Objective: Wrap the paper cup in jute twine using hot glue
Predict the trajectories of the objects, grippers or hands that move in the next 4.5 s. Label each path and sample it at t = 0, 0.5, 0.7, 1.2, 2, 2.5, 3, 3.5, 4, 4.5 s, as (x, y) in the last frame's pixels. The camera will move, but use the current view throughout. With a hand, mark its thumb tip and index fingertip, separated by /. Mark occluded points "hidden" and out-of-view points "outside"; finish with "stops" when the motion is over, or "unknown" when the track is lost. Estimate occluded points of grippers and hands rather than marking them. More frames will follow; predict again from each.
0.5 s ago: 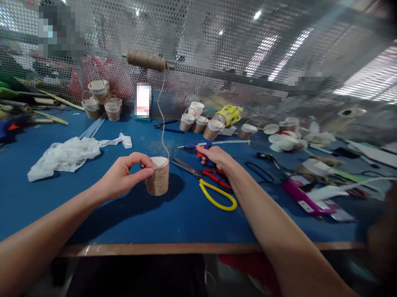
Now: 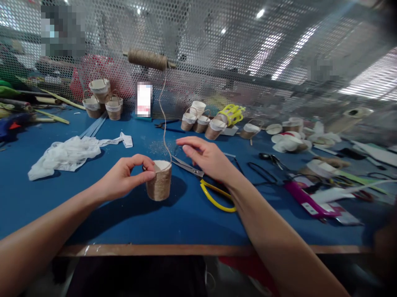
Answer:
twine-wrapped paper cup: (159, 181) (158, 187) (158, 188) (160, 194) (163, 200) (163, 200) (162, 201) (160, 202) (158, 181) (147, 180)
jute twine strand: (164, 117) (173, 120) (174, 119) (176, 121) (176, 125) (175, 126) (176, 125) (173, 121) (175, 114) (169, 111)
left hand: (154, 172)/(150, 177) (156, 174)/(151, 177) (156, 175)/(152, 180) (157, 179)/(154, 184) (162, 181)/(157, 188) (166, 181)/(161, 190) (164, 182)/(157, 190) (166, 184)/(160, 192) (161, 180)/(157, 187) (143, 156)/(136, 166)
right hand: (184, 148)/(177, 145) (174, 171)/(176, 175) (174, 172)/(177, 178) (173, 176)/(168, 177) (172, 182)/(172, 189) (172, 184)/(171, 191) (171, 182)/(172, 190) (169, 185)/(171, 192) (171, 181)/(166, 170) (174, 167)/(168, 168)

